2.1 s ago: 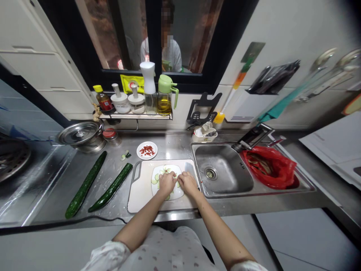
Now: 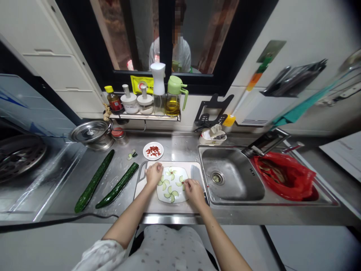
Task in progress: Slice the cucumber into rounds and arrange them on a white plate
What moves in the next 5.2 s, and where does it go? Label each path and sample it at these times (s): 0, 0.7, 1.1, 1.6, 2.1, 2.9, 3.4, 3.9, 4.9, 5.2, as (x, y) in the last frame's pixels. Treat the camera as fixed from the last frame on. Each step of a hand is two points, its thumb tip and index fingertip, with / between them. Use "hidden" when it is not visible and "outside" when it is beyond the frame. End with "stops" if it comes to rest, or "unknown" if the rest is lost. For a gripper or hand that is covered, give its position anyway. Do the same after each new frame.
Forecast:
left hand: (161, 167)/(161, 166) (150, 150)/(150, 151) (150, 150)/(150, 151) (151, 152)/(152, 152) (153, 150)/(152, 148) (167, 168)/(167, 163) (166, 174)/(166, 169) (165, 186)/(165, 183) (168, 192)/(168, 190) (168, 192)/(169, 190)
right hand: (186, 183)/(184, 185) (188, 185)/(186, 187) (186, 188)/(184, 189) (186, 188)/(184, 188) (183, 186)/(181, 186) (171, 170)/(169, 169) (172, 177)/(171, 178) (173, 191)/(173, 192) stops

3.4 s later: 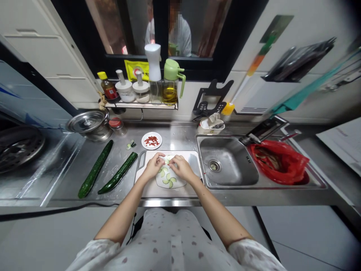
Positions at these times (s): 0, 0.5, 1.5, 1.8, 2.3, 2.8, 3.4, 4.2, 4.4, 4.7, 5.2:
left hand: (165, 161)/(165, 157) (164, 173)/(164, 170) (167, 179)/(167, 177) (167, 179)/(167, 176) (167, 179)/(167, 176) (167, 178)/(167, 176) (160, 161)/(160, 162) (147, 142)/(150, 140) stops
right hand: (170, 164)/(169, 165) (171, 177)/(172, 179) (170, 178)/(171, 180) (170, 178)/(171, 180) (171, 178)/(171, 180) (171, 178)/(171, 180) (174, 175)/(173, 178) (178, 174)/(177, 178) stops

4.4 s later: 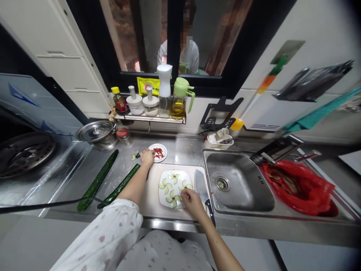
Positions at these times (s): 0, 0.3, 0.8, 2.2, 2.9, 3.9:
left hand: (153, 153)/(155, 153) (153, 154)/(156, 154) (154, 153)/(155, 153) (170, 179)/(167, 177) (164, 179)/(163, 175) (162, 184)/(163, 183)
right hand: (183, 194)/(182, 197) (183, 193)/(182, 196) (182, 193)/(181, 195) (171, 177)/(171, 178) (170, 180)/(169, 182) (167, 184)/(167, 186)

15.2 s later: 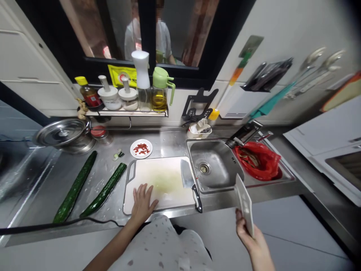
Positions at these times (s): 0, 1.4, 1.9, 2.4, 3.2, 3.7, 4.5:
left hand: (155, 199)/(151, 186) (160, 155)/(158, 153) (158, 155)/(157, 152) (158, 155)/(156, 152) (158, 163)/(155, 158) (129, 172)/(126, 167) (117, 181)/(113, 172)

